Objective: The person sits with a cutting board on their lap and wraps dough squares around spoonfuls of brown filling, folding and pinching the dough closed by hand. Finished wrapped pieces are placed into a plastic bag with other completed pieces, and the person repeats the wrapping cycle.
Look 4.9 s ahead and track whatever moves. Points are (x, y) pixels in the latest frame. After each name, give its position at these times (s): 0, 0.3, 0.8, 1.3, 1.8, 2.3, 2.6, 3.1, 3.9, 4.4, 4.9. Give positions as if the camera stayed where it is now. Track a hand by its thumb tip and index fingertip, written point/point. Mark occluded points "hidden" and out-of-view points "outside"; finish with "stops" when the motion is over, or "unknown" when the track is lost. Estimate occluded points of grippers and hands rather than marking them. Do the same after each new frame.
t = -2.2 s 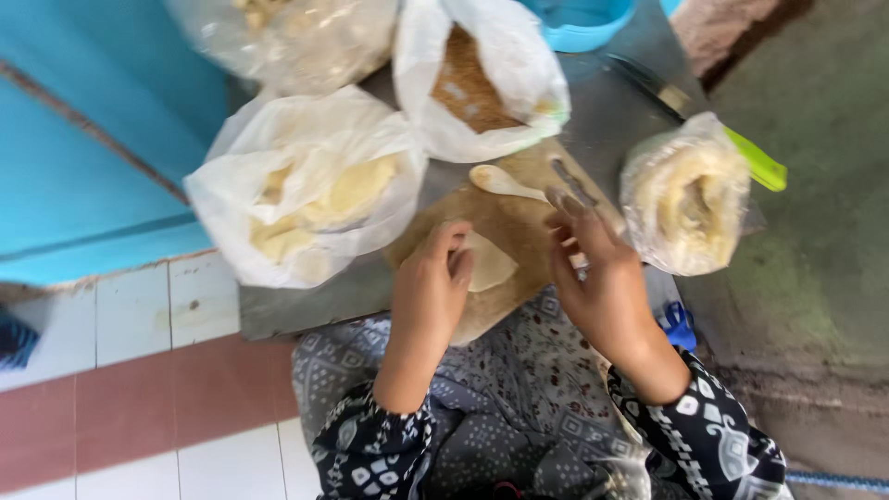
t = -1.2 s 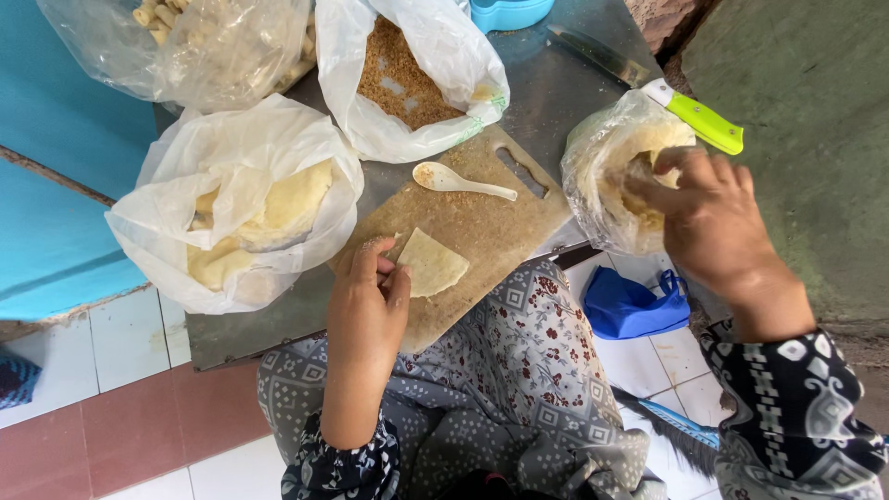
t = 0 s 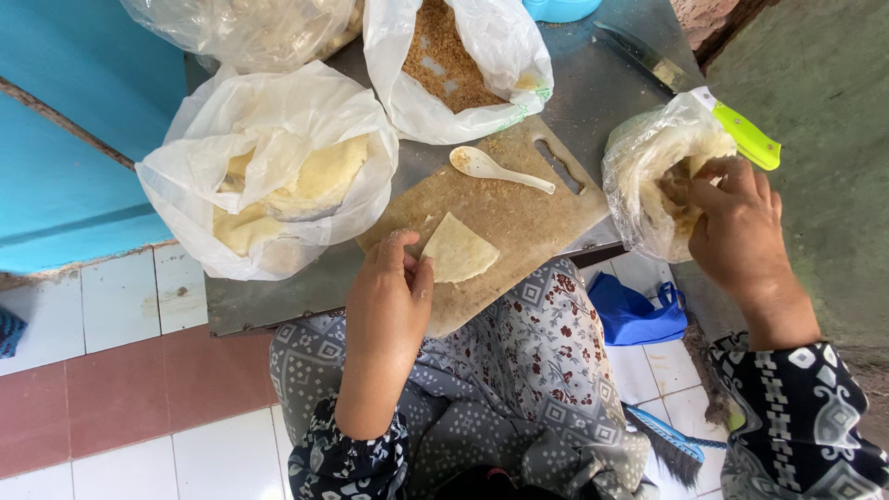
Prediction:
white plastic spoon: (496, 171) (496, 171) (496, 171) (496, 171) (504, 172) (511, 77) (468, 63) (522, 163) (474, 258) (501, 165) (501, 165)
left hand: (426, 263)/(413, 240) (427, 262)/(412, 241) (428, 257)/(414, 259) (430, 257)/(418, 264) (447, 251)/(437, 244) (437, 260)/(427, 258) (435, 260)/(427, 261) (431, 262)/(422, 256) (439, 254)/(432, 244) (448, 259)/(442, 250) (450, 258)/(441, 249)
right hand: (716, 213)/(675, 190) (749, 201)/(719, 188) (498, 242)/(451, 212) (519, 245)/(469, 209) (535, 182)/(537, 116) (564, 81)/(565, 59) (492, 55)/(491, 33) (581, 144)/(578, 124) (510, 320)/(509, 298) (505, 243)/(512, 188) (474, 249)/(482, 181)

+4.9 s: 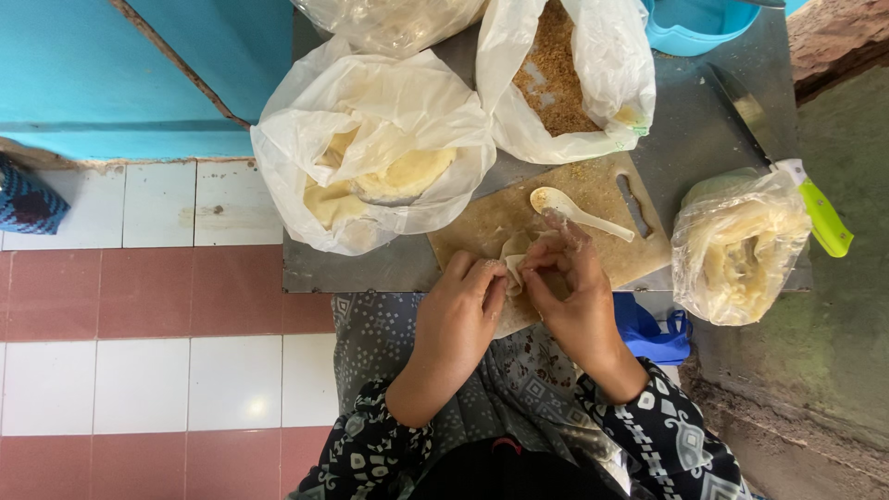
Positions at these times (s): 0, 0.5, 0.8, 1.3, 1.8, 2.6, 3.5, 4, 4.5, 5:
triangular dough wrapper: (515, 264) (516, 261) (516, 264) (518, 261) (513, 261) (510, 260) (521, 240) (495, 221) hidden hidden
left hand: (504, 282)/(499, 273) (501, 290)/(502, 275) (505, 305)/(507, 276) (507, 273)/(495, 265) (505, 276)/(495, 265) (501, 275)/(507, 255) (505, 228)/(513, 171) (366, 220)/(330, 195) (332, 151)/(330, 127) (302, 111)/(287, 85)
right hand: (526, 275)/(551, 217) (539, 311)/(528, 270) (534, 287)/(556, 255) (525, 282)/(559, 255) (523, 280)/(551, 239) (518, 282)/(534, 250) (530, 259)/(544, 213) (508, 223)/(508, 184) outside (385, 149)/(363, 117)

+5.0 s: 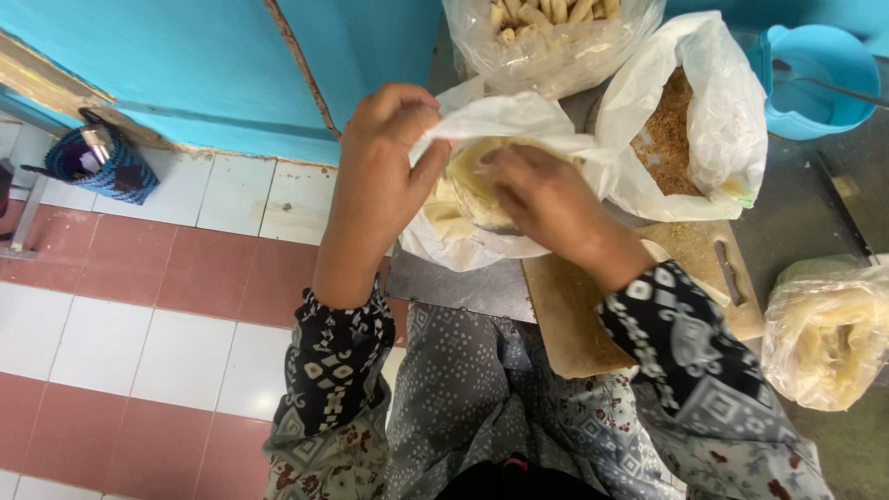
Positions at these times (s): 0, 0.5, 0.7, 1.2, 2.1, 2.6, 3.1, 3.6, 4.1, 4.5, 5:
triangular dough wrapper: hidden hidden hidden hidden hidden (530, 260) (545, 253) (651, 265) (625, 307) (629, 329) (623, 327)
small stack of yellow dough wrappers: hidden hidden hidden (525, 140) (541, 274) (514, 254) (522, 261) (520, 256) (516, 266) stops
white plastic bag of dough wrappers: (497, 178) (492, 180) (491, 178) (491, 182) (496, 224) stops
left hand: (444, 150)/(438, 126) (426, 108)/(432, 79) (422, 92)/(430, 71) (440, 76)/(450, 67) (507, 294)/(488, 271) (476, 242)/(471, 238) (528, 254)/(504, 223) (494, 256)/(494, 232) (589, 293)/(568, 283) (587, 311)/(573, 303) (556, 314)/(553, 292)
right hand: (502, 192)/(492, 161) (483, 179)/(479, 138) (489, 164)/(499, 131) (511, 141)/(529, 115) (554, 276)/(568, 241) (554, 234)/(566, 201) (542, 257)/(557, 215) (667, 237)/(688, 208) (642, 342)/(642, 304) outside (846, 382)/(817, 350)

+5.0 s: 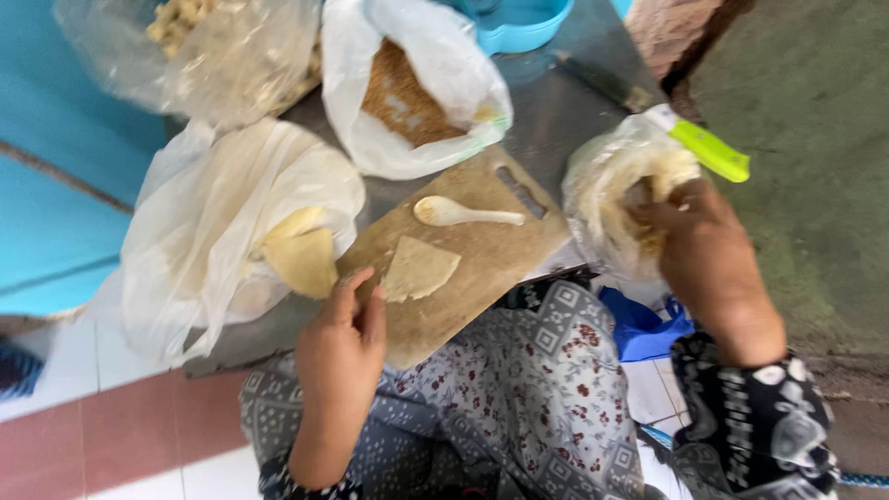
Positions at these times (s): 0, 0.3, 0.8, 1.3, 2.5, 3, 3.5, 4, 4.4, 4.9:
triangular dough wrapper: (418, 269) (418, 269) (418, 269) (418, 269) (418, 269) (418, 269) (418, 269) (418, 269) (405, 259) (398, 261)
clear plastic bag of pale paste: (628, 199) (628, 199) (628, 199) (628, 199) (638, 203) (635, 201) (641, 203) (651, 186) stops
left hand: (378, 293)/(366, 273) (408, 296)/(401, 275) (400, 325)/(400, 306) (393, 321)/(395, 306) (396, 320)/(397, 304) (395, 322)/(396, 304) (397, 318)/(399, 302) (395, 321)/(396, 302) (411, 313)/(400, 285) (430, 323)/(412, 283)
right hand: (673, 230)/(636, 213) (659, 209)/(627, 192) (708, 254)/(674, 230) (704, 263)/(663, 228) (691, 215)/(665, 192) (707, 240)/(649, 211) (697, 218)/(668, 201) (751, 194)/(698, 192) (482, 252)/(449, 246) (457, 259)/(414, 220)

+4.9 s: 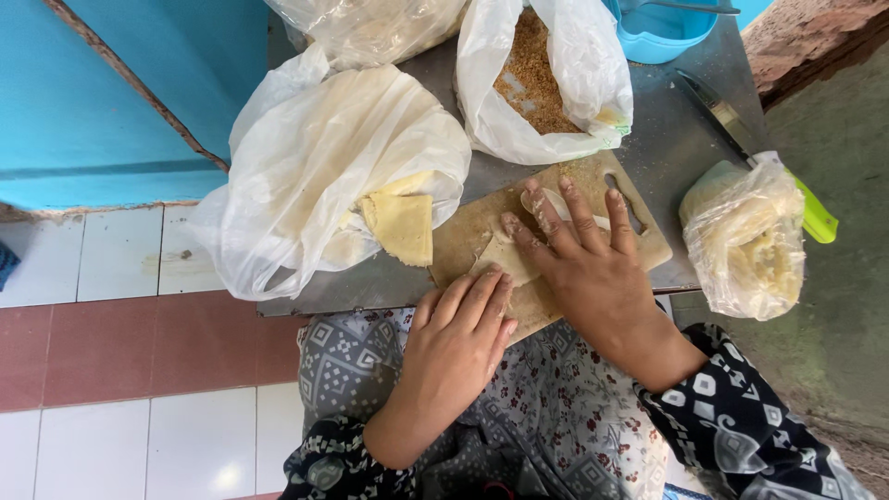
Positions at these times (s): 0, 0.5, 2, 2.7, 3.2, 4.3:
white plastic spoon: (563, 210) (563, 210) (575, 104) (554, 252) (546, 258) (526, 78)
triangular dough wrapper: (503, 258) (499, 259) (511, 256) (509, 254) (513, 252) (522, 252)
left hand: (512, 324)/(502, 281) (508, 318)/(503, 276) (477, 269)/(463, 241) (487, 268)/(472, 234) (488, 265)/(474, 232) (498, 268)/(497, 254)
right hand: (541, 266)/(512, 219) (538, 272)/(509, 225) (599, 104)/(619, 68) (594, 256)/(611, 221) (591, 269)/(608, 235) (581, 93)/(620, 22)

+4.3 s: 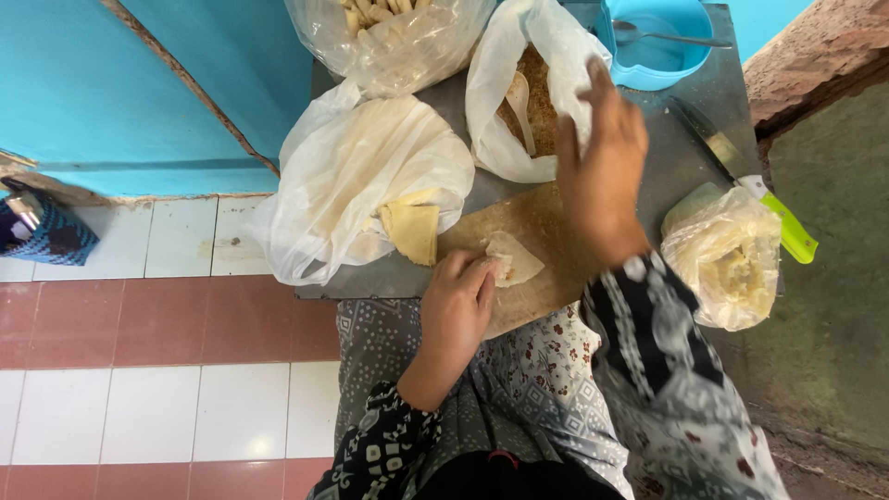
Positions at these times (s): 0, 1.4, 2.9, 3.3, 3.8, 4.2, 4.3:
triangular dough wrapper: (513, 260) (504, 258) (498, 251) (503, 260) (500, 248) stops
left hand: (493, 272)/(493, 259) (506, 298)/(507, 267) (499, 260)/(489, 255) (497, 269)/(490, 258) (496, 256)/(481, 251) (497, 262)/(486, 207) (496, 263)/(488, 208)
right hand: (570, 125)/(598, 71) (518, 282)/(532, 238) (505, 261)/(506, 207) (504, 270)/(504, 215) (501, 267)/(502, 210) (501, 264)/(505, 210) (501, 259)/(514, 206)

